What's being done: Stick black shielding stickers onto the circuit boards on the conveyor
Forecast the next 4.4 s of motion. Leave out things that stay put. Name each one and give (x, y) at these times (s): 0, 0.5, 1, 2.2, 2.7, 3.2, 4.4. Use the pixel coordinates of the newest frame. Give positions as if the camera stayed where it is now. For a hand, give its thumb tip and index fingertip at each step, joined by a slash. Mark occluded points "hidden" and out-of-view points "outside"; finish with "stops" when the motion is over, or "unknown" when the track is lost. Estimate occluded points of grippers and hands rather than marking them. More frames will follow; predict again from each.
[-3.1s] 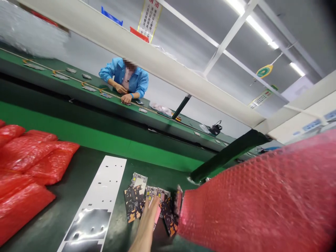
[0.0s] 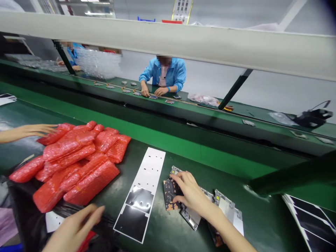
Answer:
red bubble-wrap bag: (87, 240) (77, 228) hidden hidden hidden hidden hidden
white sticker backing sheet: (141, 194) (136, 196) (52, 178) (112, 163) (112, 162) (105, 163) (110, 164)
black and copper circuit board: (171, 194) (168, 206) (150, 189) (150, 189) (150, 189) (150, 189) (148, 177)
black and copper circuit board: (176, 172) (176, 172) (177, 172) (155, 164) (155, 164) (155, 164) (153, 161)
black and copper circuit board: (190, 216) (190, 216) (190, 216) (192, 214) (174, 169) (166, 168) (176, 171)
left hand: (104, 212)/(102, 214) (143, 199)/(146, 188) (71, 148)/(100, 144) (129, 149)/(132, 152) (130, 150)/(134, 151) (126, 153)/(131, 152) (130, 153)/(132, 153)
right hand: (175, 196)/(169, 177) (163, 193)/(160, 188) (173, 183)/(171, 176) (196, 218)/(194, 197) (169, 170)/(172, 167) (166, 172)/(165, 166) (153, 177)/(154, 162)

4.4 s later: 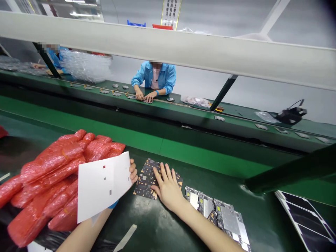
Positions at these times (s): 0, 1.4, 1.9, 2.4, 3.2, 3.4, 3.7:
white sticker backing sheet: (104, 185) (135, 222) (138, 220) (139, 220) (145, 218) stops
black shielding sticker: hidden (140, 208) (139, 212) (139, 214) (144, 218) stops
black and copper circuit board: (175, 178) (169, 175) stops
black and copper circuit board: (193, 199) (173, 200) (164, 193) stops
black and copper circuit board: (207, 206) (207, 206) (207, 206) (201, 184) (189, 184) stops
black and copper circuit board: (213, 219) (213, 219) (213, 219) (213, 219) (208, 225) (193, 214) (194, 211)
black and copper circuit board: (226, 216) (226, 216) (226, 216) (226, 216) (226, 216) (226, 216) (220, 208)
left hand: (126, 163)/(128, 163) (154, 217)/(160, 206) (152, 212)/(155, 198) (151, 212)/(153, 207) (154, 218)/(156, 213) stops
right hand: (151, 186)/(151, 170) (186, 202)/(182, 194) (169, 208)/(164, 192) (207, 184)/(202, 181) (213, 244)/(201, 226) (197, 227)/(184, 212) (214, 216)/(214, 199)

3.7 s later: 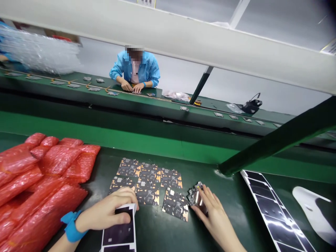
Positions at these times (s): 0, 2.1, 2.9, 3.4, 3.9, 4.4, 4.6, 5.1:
white sticker backing sheet: (119, 230) (174, 244) (162, 245) (153, 240) (145, 250) (147, 249) (150, 249) (154, 246)
black shielding sticker: (119, 229) hidden (163, 232) (165, 218) (164, 225) (165, 222) (167, 223) (171, 230)
black and copper circuit board: (197, 198) (193, 181) stops
left hand: (130, 224)/(136, 217) outside/(170, 226) (170, 239)/(167, 205) (158, 207)/(160, 205) (159, 215)/(153, 219) (154, 217)/(156, 220) (156, 219)/(158, 224) (149, 230)/(159, 210)

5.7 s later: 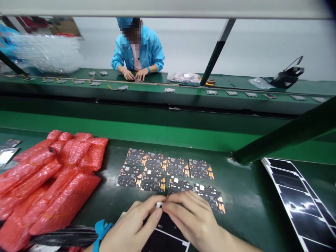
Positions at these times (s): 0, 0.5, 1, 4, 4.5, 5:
white sticker backing sheet: (163, 238) (151, 231) (150, 236) hidden hidden (134, 197)
black shielding sticker: (169, 224) (156, 219) (173, 184) (203, 174) (202, 170) (201, 132)
black and copper circuit board: (201, 169) (201, 169) (201, 169) (201, 169) (201, 166) (201, 132)
left hand: (158, 211)/(166, 199) (157, 189)/(163, 199) (170, 220)/(172, 204) unknown
right hand: (170, 207)/(164, 207) (172, 233)/(161, 231) (193, 178)/(195, 179) (212, 171)/(215, 177) (211, 168)/(221, 165) (195, 139)/(200, 131)

